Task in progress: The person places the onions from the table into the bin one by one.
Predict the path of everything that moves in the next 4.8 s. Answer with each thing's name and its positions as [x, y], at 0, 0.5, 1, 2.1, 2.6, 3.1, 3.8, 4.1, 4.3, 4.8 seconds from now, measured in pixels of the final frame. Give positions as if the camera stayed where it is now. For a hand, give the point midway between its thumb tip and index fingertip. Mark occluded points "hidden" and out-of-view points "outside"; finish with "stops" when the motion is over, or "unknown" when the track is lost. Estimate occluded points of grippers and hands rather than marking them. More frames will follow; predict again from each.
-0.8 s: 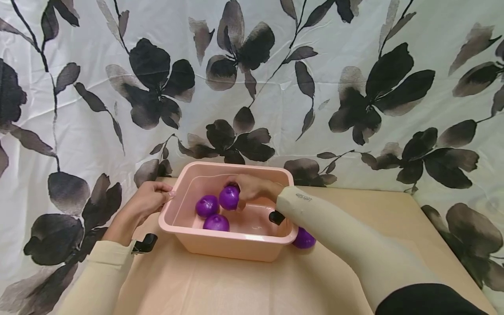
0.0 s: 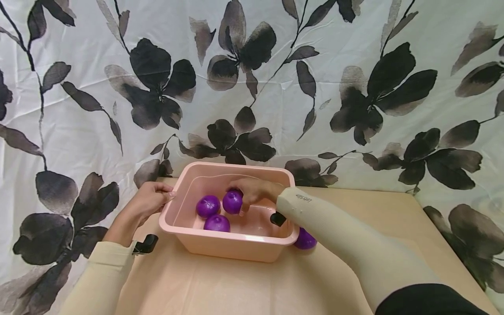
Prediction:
purple onion: [232, 202] [233, 204] [248, 216] stops
purple onion: [306, 239] [306, 239] [306, 239] [306, 239] [306, 239] [306, 239] [305, 236] [306, 237] [309, 236] [317, 230]
right hand: [239, 203] [240, 205] [241, 205] [286, 184] [325, 215] [319, 234] [308, 236] [310, 238] [313, 238] [323, 232]

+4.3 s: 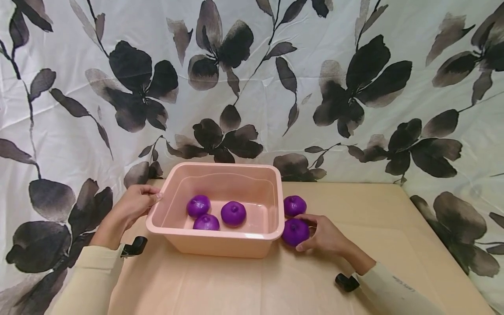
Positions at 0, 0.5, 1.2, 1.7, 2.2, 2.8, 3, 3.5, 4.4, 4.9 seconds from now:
purple onion: [295, 232] [301, 226] [302, 217] [284, 213] [264, 201] [244, 201] [241, 203] [235, 212] [234, 221] [235, 224]
right hand: [301, 233] [308, 228] [308, 218] [290, 212] [270, 202] [250, 203] [246, 206] [241, 215] [243, 227] [245, 229]

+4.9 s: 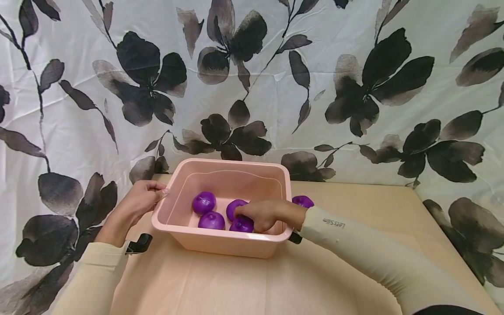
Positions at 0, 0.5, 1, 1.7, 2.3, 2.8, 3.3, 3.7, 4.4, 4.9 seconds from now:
purple onion: [242, 225] [253, 227] stops
purple onion: [302, 204] [302, 204] [302, 204] [306, 208] [309, 213] [315, 203] [318, 187] [297, 179] [285, 172] [275, 172]
right hand: [252, 230] [246, 204] [300, 176] [300, 211] [307, 214] [312, 203] [308, 191] [288, 183] [278, 177] [269, 178]

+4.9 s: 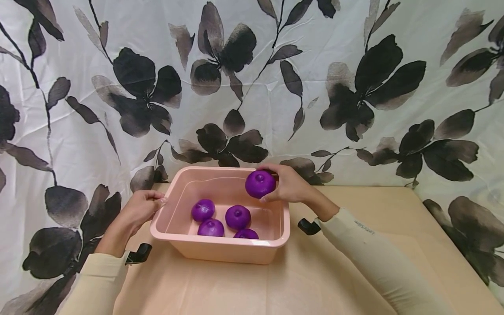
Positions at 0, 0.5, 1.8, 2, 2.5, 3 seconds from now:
purple onion: [260, 184] [255, 186] [262, 195] [262, 198] [260, 201] [259, 207]
right hand: [264, 185] [259, 189] [270, 199] [270, 201] [268, 206] [268, 210]

